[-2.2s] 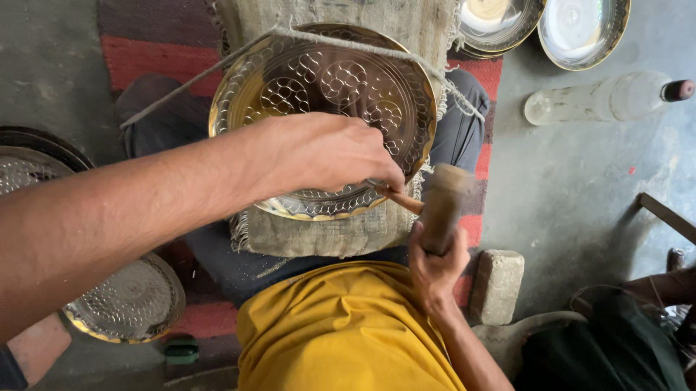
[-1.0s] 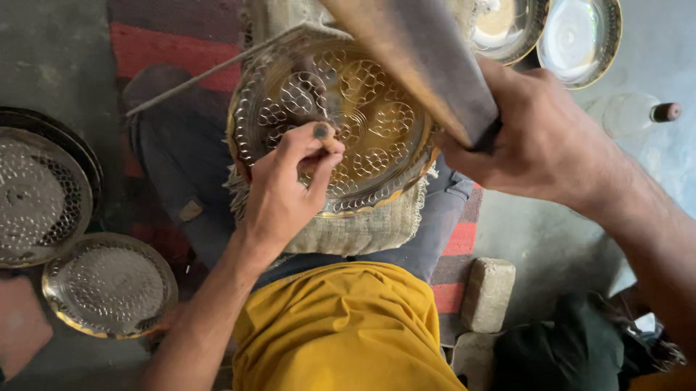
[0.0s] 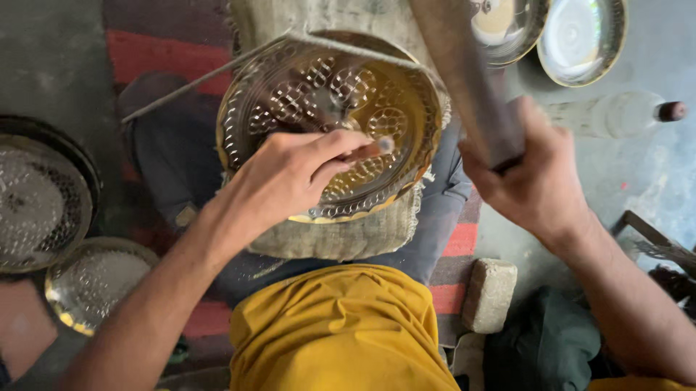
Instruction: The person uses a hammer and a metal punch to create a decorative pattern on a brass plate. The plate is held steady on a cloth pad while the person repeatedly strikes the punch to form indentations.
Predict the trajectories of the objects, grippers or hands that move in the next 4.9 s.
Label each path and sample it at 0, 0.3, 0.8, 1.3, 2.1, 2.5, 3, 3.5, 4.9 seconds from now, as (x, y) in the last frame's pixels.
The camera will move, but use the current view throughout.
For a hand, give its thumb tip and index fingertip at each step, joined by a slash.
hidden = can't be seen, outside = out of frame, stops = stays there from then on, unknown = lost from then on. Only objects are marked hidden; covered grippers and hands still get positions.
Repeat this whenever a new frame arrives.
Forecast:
dark wooden mallet stick: (465, 76) (416, 129) (502, 189) (516, 169) (318, 124) (294, 113) (303, 113) (442, 45) (368, 75)
wood-handled metal punch: (370, 150) (381, 159) (402, 186) (397, 174) (304, 164) (290, 153) (300, 151) (368, 135) (331, 142)
left hand: (347, 168)/(361, 139) (352, 171)/(388, 140) (343, 168)/(400, 171) (336, 151)/(395, 156) (323, 165)/(315, 147) (312, 157)/(292, 148) (315, 149)/(302, 138) (339, 155)/(364, 124) (322, 162)/(324, 134)
right hand: (468, 149)/(502, 134) (455, 183)/(478, 170) (441, 210)/(455, 210) (452, 204)/(471, 207) (447, 108)/(446, 89) (424, 83)/(407, 56) (418, 87)/(424, 61) (448, 145)/(465, 123) (452, 121)/(471, 103)

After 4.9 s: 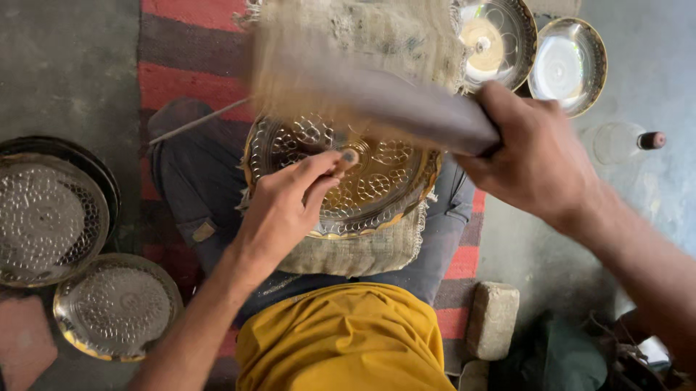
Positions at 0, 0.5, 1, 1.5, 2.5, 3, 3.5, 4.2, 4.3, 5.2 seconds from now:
dark wooden mallet stick: (381, 100) (317, 151) (321, 110) (519, 178) (538, 202) (433, 151) (543, 101) (452, 231) (503, 259) (532, 218)
wood-handled metal punch: (346, 161) (306, 183) (286, 174) (397, 159) (421, 194) (386, 169) (384, 163) (418, 212) (418, 216) (409, 180)
left hand: (336, 180)/(339, 153) (323, 184)/(309, 179) (323, 178)/(301, 165) (379, 175)/(397, 146) (363, 178)/(415, 182) (369, 181)/(383, 154) (372, 181)/(384, 152) (374, 189)/(412, 200) (375, 189)/(409, 206) (371, 180)/(409, 168)
right hand: (460, 141)/(477, 124) (416, 112)/(402, 95) (425, 84)/(426, 72) (450, 213)/(452, 214) (456, 227)/(478, 238) (497, 184)/(514, 170) (504, 173)/(525, 167) (425, 262)/(444, 255) (427, 271)/(439, 262) (452, 241)/(455, 246)

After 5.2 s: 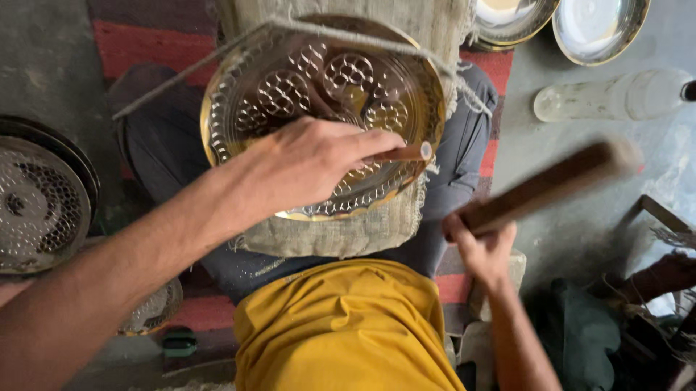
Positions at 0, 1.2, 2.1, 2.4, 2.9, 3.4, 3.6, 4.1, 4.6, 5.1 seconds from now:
dark wooden mallet stick: (544, 187) (400, 112) (512, 134) (476, 203) (485, 205) (507, 137) (511, 157) (418, 116) (311, 78) (378, 73)
wood-handled metal punch: (402, 153) (345, 150) (403, 159) (413, 187) (421, 195) (407, 166) (408, 169) (372, 154) (314, 161) (344, 150)
left hand: (360, 153)/(401, 138) (345, 165)/(341, 137) (356, 166)/(398, 145) (359, 175)/(409, 174) (370, 167)/(409, 183) (359, 167)/(401, 151) (356, 166)/(400, 157) (353, 174)/(366, 142) (337, 173)/(319, 157) (347, 168)/(341, 139)
right hand: (453, 213)/(456, 218) (494, 120)/(508, 97) (488, 172)/(508, 173) (449, 218)/(467, 224) (440, 224)/(451, 228) (491, 184)/(513, 185) (485, 184)/(500, 183) (483, 144)/(513, 126) (450, 109)/(466, 87) (481, 131)/(496, 88)

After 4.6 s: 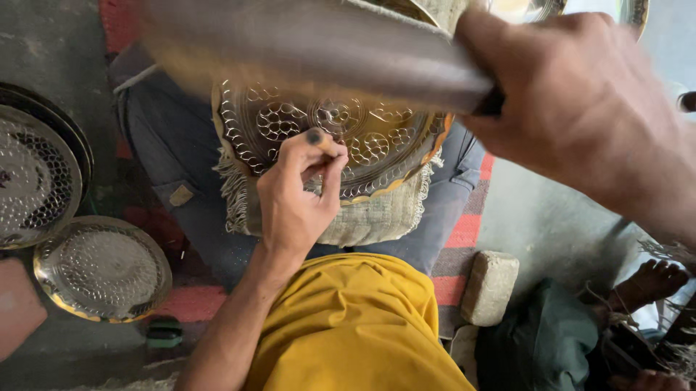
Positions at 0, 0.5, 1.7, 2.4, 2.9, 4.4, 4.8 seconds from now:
dark wooden mallet stick: (326, 52) (392, 54) (497, 181) (495, 160) (614, 76) (385, 44) (512, 103)
wood-handled metal punch: (322, 141) (353, 131) (416, 171) (412, 141) (401, 139) (352, 136) (403, 147)
left hand: (343, 155)/(327, 137) (354, 151)/(351, 119) (364, 153)/(416, 158) (384, 151)/(423, 128) (369, 162)/(395, 127) (355, 156)/(353, 129) (370, 163)/(397, 135)
right hand: (463, 90)/(480, 68) (491, 116)/(508, 73) (459, 198)/(469, 202) (443, 197)/(456, 202) (508, 150)/(520, 155) (485, 111)/(502, 76) (492, 153)/(509, 147)

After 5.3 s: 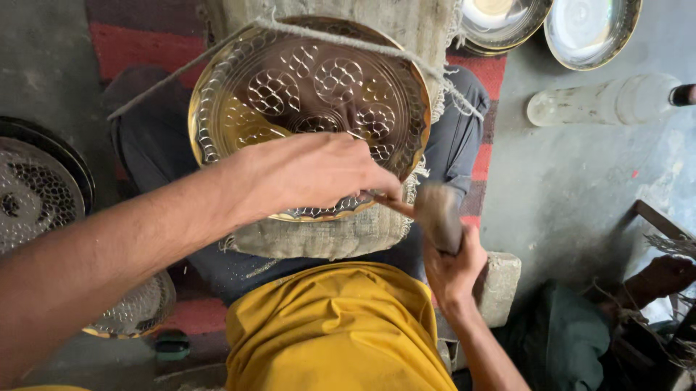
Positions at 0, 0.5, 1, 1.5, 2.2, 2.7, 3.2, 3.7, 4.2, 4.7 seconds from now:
dark wooden mallet stick: (440, 217) (538, 159) (599, 90) (394, 131) (353, 35) (305, 108) (424, 67) (459, 194) (484, 152) (515, 98)
wood-handled metal punch: (394, 203) (378, 152) (385, 165) (341, 166) (313, 159) (323, 154) (362, 150) (401, 191) (417, 181) (243, 148)
patterned brass plate: (310, 119) (310, 119) (310, 119) (310, 119) (310, 119) (310, 119) (310, 119) (310, 119) (310, 119) (324, 114)
left hand: (356, 182)/(398, 194) (359, 174)/(387, 142) (344, 172)/(384, 150) (336, 174)/(339, 142) (333, 171)/(314, 149) (337, 169)/(327, 150) (348, 175)/(356, 141) (344, 178)/(402, 179) (356, 160)/(410, 159) (263, 99)/(247, 95)
right hand: (435, 226)/(452, 225) (467, 193)/(469, 202) (490, 162)/(505, 169) (463, 130)/(490, 111) (445, 113)/(448, 86) (425, 89)/(423, 58) (471, 127)/(486, 97) (459, 200)/(477, 209) (440, 177)/(453, 177) (424, 163)/(439, 165)

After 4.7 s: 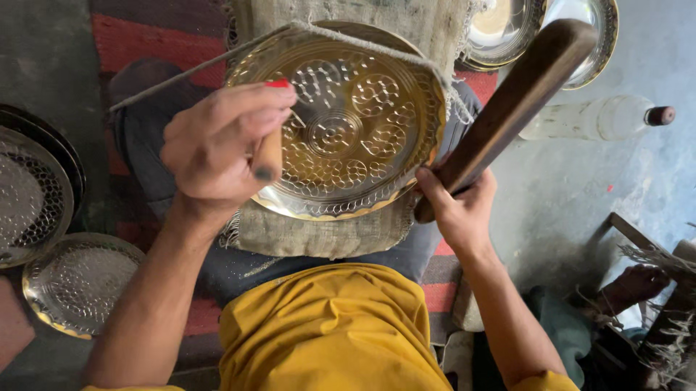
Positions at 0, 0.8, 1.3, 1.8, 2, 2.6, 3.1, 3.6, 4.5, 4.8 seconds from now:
dark wooden mallet stick: (509, 114) (469, 73) (344, 141) (332, 127) (271, 57) (404, 91) (443, 209) (491, 184) (397, 106) (395, 113)
wood-handled metal punch: (269, 150) (341, 163) (323, 179) (318, 172) (317, 169) (367, 163) (392, 199) (381, 177) (326, 161) (343, 160)
left hand: (287, 105)/(279, 101) (337, 183)/(339, 151) (331, 186)/(317, 169) (337, 184)/(322, 171) (337, 182)/(319, 165) (356, 184)/(365, 154) (349, 195)/(404, 187) (352, 191)/(380, 165) (334, 189)/(330, 155) (341, 186)/(343, 154)
right hand: (424, 171)/(438, 173) (475, 144)/(501, 123) (444, 112)/(440, 97) (447, 105)/(435, 80) (442, 112)/(438, 67) (453, 148)/(478, 123) (441, 220)/(458, 226) (441, 219)/(446, 220) (470, 145)/(474, 118) (469, 140)/(463, 106)

